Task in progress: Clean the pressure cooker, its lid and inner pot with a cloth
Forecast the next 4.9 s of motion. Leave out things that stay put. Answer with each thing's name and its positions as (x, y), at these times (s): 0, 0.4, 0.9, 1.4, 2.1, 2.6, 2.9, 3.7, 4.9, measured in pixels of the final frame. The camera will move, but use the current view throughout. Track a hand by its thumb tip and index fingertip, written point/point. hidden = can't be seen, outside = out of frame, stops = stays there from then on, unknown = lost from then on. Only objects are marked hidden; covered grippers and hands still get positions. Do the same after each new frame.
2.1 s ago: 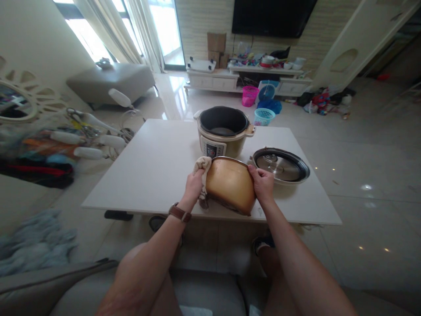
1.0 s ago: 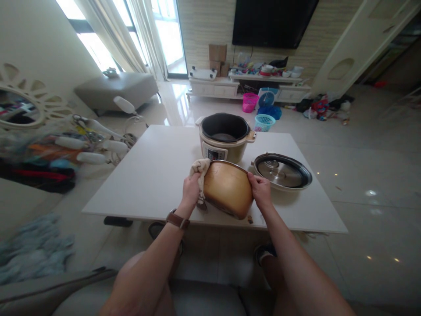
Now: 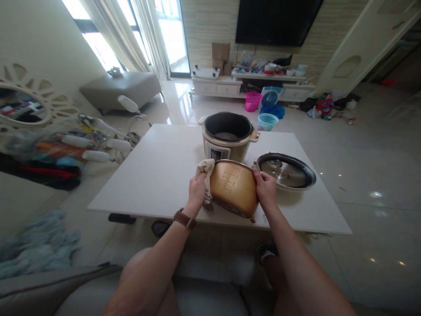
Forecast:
beige cleaning cloth: (206, 175) (214, 166) (213, 166) (216, 167) (220, 168) (202, 170) (208, 166) (198, 172) (200, 172)

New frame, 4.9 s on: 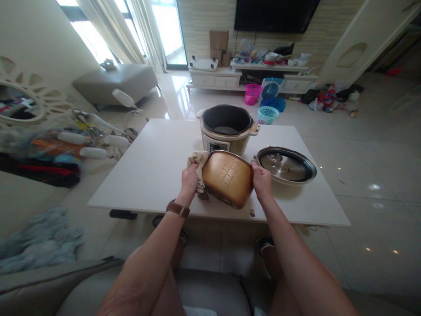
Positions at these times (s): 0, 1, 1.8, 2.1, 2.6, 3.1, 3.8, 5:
beige cleaning cloth: (198, 167) (204, 169) (201, 170) (204, 166) (213, 158) (208, 163) (200, 168) (204, 171)
left hand: (199, 162)/(202, 165) (205, 166)/(208, 169) (203, 166)/(206, 168) (205, 165)/(208, 167) (211, 168)/(213, 169) unknown

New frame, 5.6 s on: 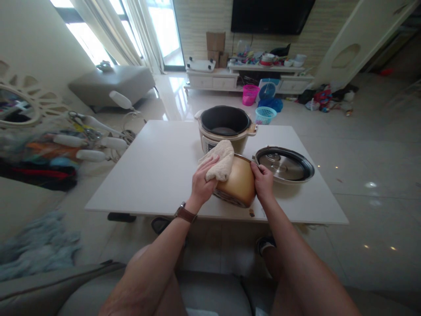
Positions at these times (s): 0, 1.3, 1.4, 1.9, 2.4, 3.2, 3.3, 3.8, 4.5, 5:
beige cleaning cloth: (220, 160) (199, 170) (200, 170) (217, 158) (219, 161) (223, 164) (219, 161) (203, 168) (208, 160) (201, 168)
left hand: (217, 175)/(222, 163) (202, 165)/(203, 169) (201, 166)/(203, 169) (214, 173)/(217, 164) unknown

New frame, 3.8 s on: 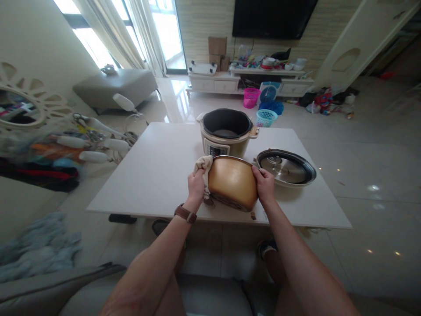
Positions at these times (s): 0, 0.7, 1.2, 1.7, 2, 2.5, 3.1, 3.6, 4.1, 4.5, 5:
golden inner pot: (233, 183) (233, 183) (232, 183) (236, 182) (235, 182) (230, 182) (235, 183) (230, 181) (238, 185) (242, 185) (236, 183)
beige cleaning cloth: (205, 170) (210, 162) (203, 170) (213, 163) (215, 162) (201, 172) (219, 162) (200, 171) (212, 166) (224, 165) (207, 173)
left hand: (205, 168)/(208, 170) (210, 170)/(212, 169) (204, 168)/(207, 170) (213, 173)/(216, 169) (214, 173)/(217, 166) (202, 168)/(205, 170) (216, 179)/(221, 161) (202, 166)/(204, 168) (211, 169)/(213, 172) (222, 179)/(226, 165) (208, 172)/(210, 173)

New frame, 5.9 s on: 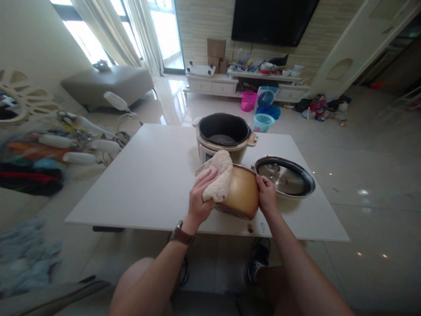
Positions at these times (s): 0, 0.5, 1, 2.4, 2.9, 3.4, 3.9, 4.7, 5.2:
golden inner pot: (239, 192) (233, 192) (240, 195) (242, 193) (230, 190) (238, 193) (231, 191) (244, 197) (234, 194)
beige cleaning cloth: (218, 175) (200, 187) (220, 179) (221, 181) (201, 176) (217, 177) (200, 178) (222, 182) (203, 184)
left hand: (217, 193)/(221, 177) (200, 183)/(203, 184) (224, 201)/(228, 181) (219, 199)/(224, 182) (202, 180)/(205, 179) (216, 195)/(220, 181) (201, 179)/(203, 180) (222, 203)/(229, 185) (205, 183)/(208, 182)

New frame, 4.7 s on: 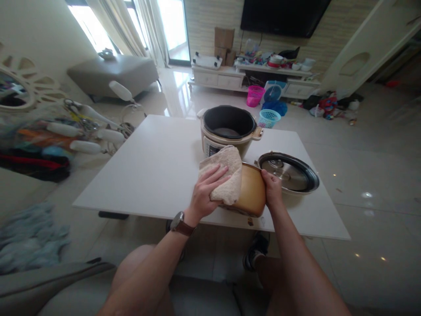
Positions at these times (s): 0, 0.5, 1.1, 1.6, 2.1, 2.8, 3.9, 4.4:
golden inner pot: (246, 190) (236, 187) (243, 187) (240, 186) (236, 184) stops
beige cleaning cloth: (225, 173) (206, 176) (221, 168) (217, 166) (208, 167) (205, 166) (210, 166) (208, 165)
left hand: (225, 194)/(232, 176) (208, 174)/(211, 174) (219, 187)/(227, 168) (216, 180)/(220, 167) (209, 174)/(212, 172) (206, 171)/(209, 171) (210, 173)/(213, 172) (209, 170)/(212, 169)

